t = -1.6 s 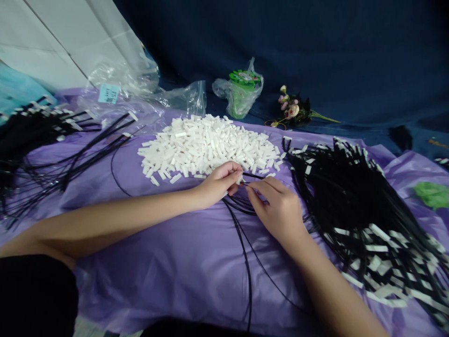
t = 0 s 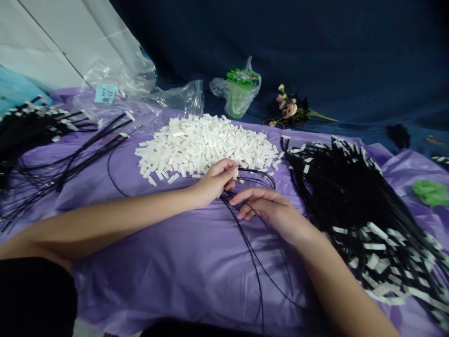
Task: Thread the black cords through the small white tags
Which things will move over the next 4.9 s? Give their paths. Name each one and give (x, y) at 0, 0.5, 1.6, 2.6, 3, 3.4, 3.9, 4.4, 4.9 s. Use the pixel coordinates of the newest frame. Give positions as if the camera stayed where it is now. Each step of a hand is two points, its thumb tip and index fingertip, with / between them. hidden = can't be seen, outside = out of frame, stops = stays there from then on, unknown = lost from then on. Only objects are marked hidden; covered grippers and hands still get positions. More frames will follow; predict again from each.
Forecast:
bundle of thin black cords: (248, 192) (248, 195) (245, 200) (245, 200) (242, 201) (239, 201) (238, 201) (247, 195) (248, 192)
small white tag: (236, 173) (235, 174) (236, 174) (235, 174) (236, 175) (238, 177) (238, 177) (232, 169) (229, 166)
left hand: (239, 169)/(238, 170) (238, 168)/(236, 170) (238, 169)/(237, 170) (238, 169)/(237, 170) (239, 171)/(238, 172) (240, 172)/(239, 176) (240, 173)/(238, 176) (234, 165)/(233, 168) (232, 162)/(229, 166)
right hand: (245, 201)/(234, 202) (304, 163)/(290, 165) (259, 189)/(259, 197) (255, 191)/(256, 200) (254, 191)/(252, 193) (248, 187)/(246, 188) (245, 187)/(244, 188) (266, 197)/(269, 190) (246, 234)/(252, 243)

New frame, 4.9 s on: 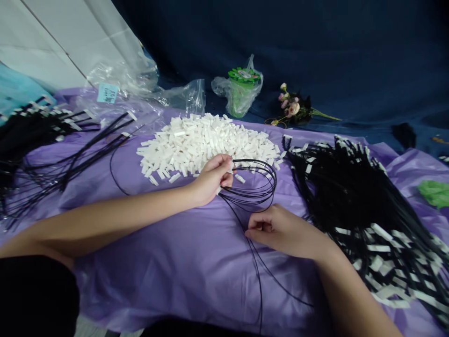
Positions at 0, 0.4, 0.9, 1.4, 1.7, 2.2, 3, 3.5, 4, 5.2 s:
bundle of thin black cords: (249, 192) (250, 192) (250, 193) (249, 194) (249, 195) (246, 200) (243, 200) (241, 200) (240, 200) (250, 193)
small white tag: (230, 166) (231, 166) (231, 166) (231, 166) (233, 169) (239, 176) (239, 176) (238, 176) (238, 176) (231, 169)
left hand: (233, 162)/(230, 165) (233, 162)/(231, 165) (233, 162)/(230, 166) (233, 161)/(230, 166) (234, 163)/(233, 167) (240, 170)/(242, 172) (242, 170)/(242, 172) (242, 171)/(240, 174) (241, 171)/(239, 174) (235, 163)/(230, 168)
right hand: (247, 234)/(253, 243) (245, 232)/(250, 241) (272, 220)/(271, 216) (346, 247)/(327, 249) (320, 241)/(313, 251) (259, 193)/(253, 194) (259, 193)/(250, 193) (254, 191)/(248, 194) (251, 191)/(247, 191) (309, 186)/(307, 185)

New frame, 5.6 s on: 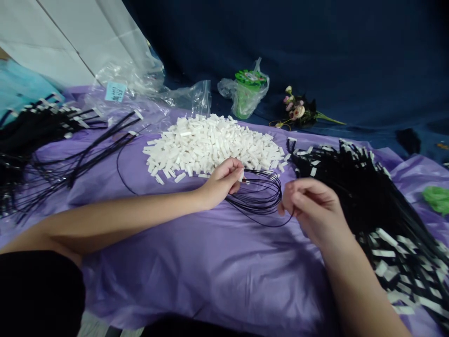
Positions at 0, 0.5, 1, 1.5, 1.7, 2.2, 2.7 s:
bundle of thin black cords: (256, 197) (252, 200) (250, 201) (247, 202) (247, 202) (271, 197) (290, 231)
small white tag: (241, 175) (243, 177) (246, 180) (247, 181) (247, 182) hidden hidden
left hand: (245, 169)/(242, 172) (246, 172)/(245, 173) (249, 175)/(247, 177) (249, 178)/(250, 179) (252, 177)/(250, 179) (249, 201)/(253, 187) (273, 214)/(262, 203)
right hand: (292, 194)/(290, 189) (259, 194)/(257, 199) (259, 192)/(257, 201) (255, 192)/(254, 202) (257, 195)/(261, 191) (291, 176)/(281, 186) outside/(380, 205)

